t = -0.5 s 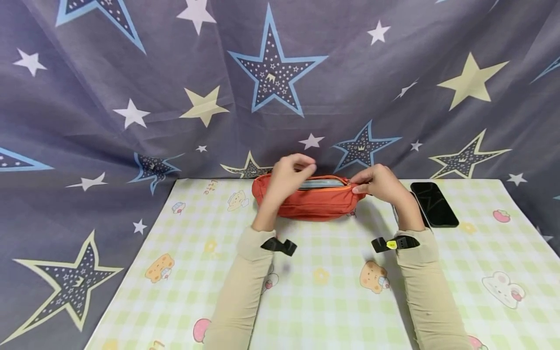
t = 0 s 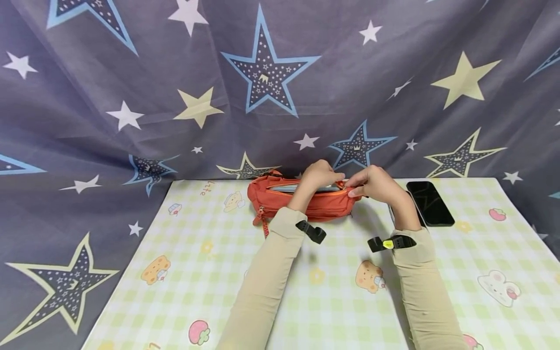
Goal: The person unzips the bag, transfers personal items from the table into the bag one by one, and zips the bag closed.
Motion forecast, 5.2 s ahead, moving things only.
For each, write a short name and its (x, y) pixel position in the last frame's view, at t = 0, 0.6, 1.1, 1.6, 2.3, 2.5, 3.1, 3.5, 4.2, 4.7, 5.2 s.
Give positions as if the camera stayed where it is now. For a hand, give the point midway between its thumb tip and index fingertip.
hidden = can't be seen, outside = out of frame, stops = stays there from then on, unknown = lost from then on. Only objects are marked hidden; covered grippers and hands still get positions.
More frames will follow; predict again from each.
left hand: (329, 180) (334, 174) (324, 172) (324, 174) (316, 172) (314, 173) (307, 172) (302, 172) (284, 172) (285, 175) (292, 175)
right hand: (338, 190) (338, 188) (337, 180) stops

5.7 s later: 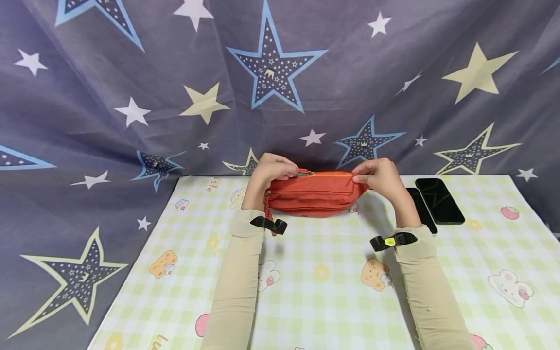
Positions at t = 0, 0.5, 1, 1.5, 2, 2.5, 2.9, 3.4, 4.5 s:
left hand: (290, 170) (283, 169) (273, 168) (262, 168) (255, 168) (249, 167) (248, 169) (250, 172) (258, 179)

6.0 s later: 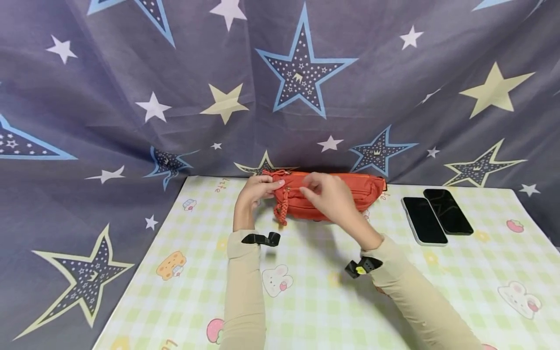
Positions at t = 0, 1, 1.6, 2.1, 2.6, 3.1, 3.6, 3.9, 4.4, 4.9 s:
right hand: (295, 186) (285, 202) (282, 192) (281, 192) (289, 191) (293, 189) (298, 190) (308, 186) (323, 181) (330, 180)

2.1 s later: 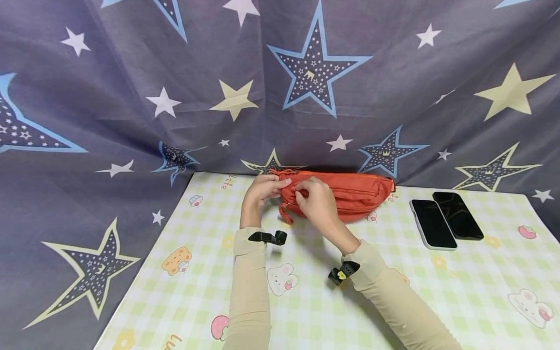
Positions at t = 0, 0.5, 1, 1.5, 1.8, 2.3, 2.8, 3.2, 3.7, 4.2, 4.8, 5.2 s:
right hand: (289, 191) (296, 190) (300, 188) (306, 189) (316, 185) (331, 181) (338, 180) (340, 180) (343, 180) (351, 179) (360, 176) (375, 177)

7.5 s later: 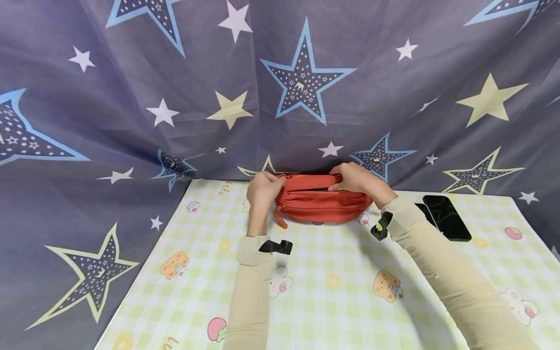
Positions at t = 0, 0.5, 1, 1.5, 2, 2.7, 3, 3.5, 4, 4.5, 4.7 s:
red-orange waist bag: (323, 198) (323, 200) (323, 203) (322, 200) (328, 207) (340, 223) stops
left hand: (277, 183) (310, 202) (306, 201) (299, 180) (307, 171) (326, 190) stops
right hand: (321, 183) (323, 184) (327, 189) (330, 182) (346, 195) (357, 216) (357, 216) (355, 213) (396, 201) (416, 216) (413, 220)

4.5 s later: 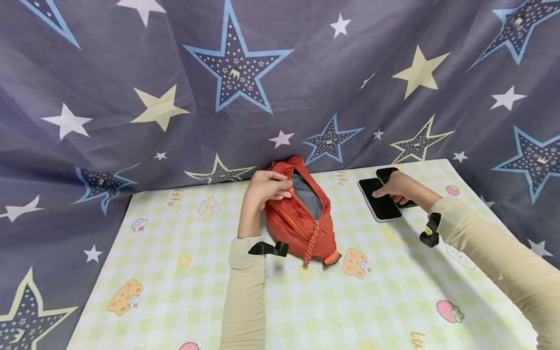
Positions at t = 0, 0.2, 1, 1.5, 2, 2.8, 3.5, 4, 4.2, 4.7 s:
right hand: (372, 194) (369, 198) (370, 194) (370, 199) (372, 201) (358, 190) (353, 190) stops

